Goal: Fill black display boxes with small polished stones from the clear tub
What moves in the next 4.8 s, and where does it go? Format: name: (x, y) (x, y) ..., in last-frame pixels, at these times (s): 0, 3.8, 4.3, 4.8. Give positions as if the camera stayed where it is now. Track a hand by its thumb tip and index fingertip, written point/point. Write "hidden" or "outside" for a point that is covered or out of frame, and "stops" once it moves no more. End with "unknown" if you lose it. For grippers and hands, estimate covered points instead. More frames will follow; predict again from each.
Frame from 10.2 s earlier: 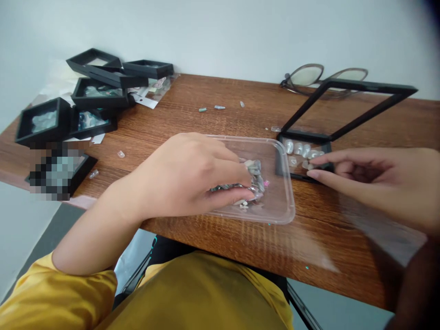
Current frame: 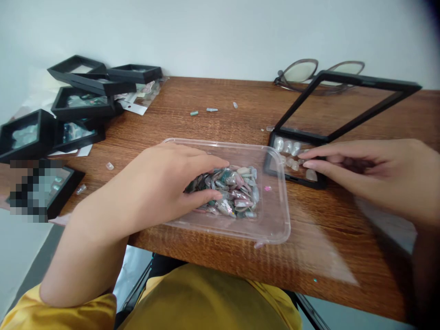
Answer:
small silvery polished stone: (303, 153) (300, 141) stops

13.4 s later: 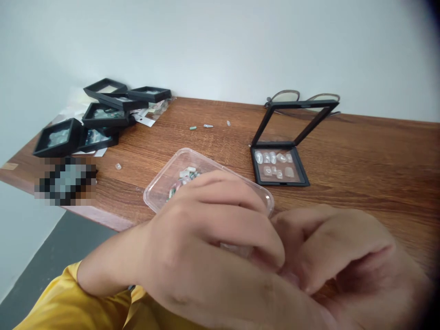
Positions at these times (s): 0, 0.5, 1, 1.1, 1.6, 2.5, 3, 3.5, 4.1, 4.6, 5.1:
black hinged display box: (285, 147) (285, 147) (285, 147) (285, 147) (285, 147) (285, 147) (285, 147) (265, 167) (309, 204) (284, 207) (257, 199)
clear plastic tub of stones: (203, 191) (203, 191) (203, 191) (208, 212) (200, 185) (184, 166) (178, 168) stops
small pale polished stone: hidden hidden (307, 170) (288, 173) (285, 172) (289, 170) (288, 175) (288, 175) (288, 175) hidden hidden

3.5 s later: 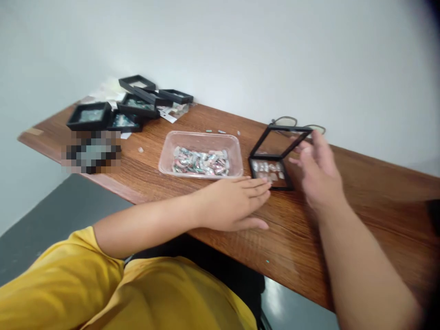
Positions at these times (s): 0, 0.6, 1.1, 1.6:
black hinged display box: (275, 160) (283, 171) (272, 178) (269, 178)
left hand: (270, 230)/(272, 194) (262, 220)/(270, 199) (273, 231)/(286, 228) (269, 219)/(280, 186)
right hand: (307, 148)/(314, 128) (334, 148)/(317, 151) (290, 195)/(290, 191) (279, 201)/(280, 202)

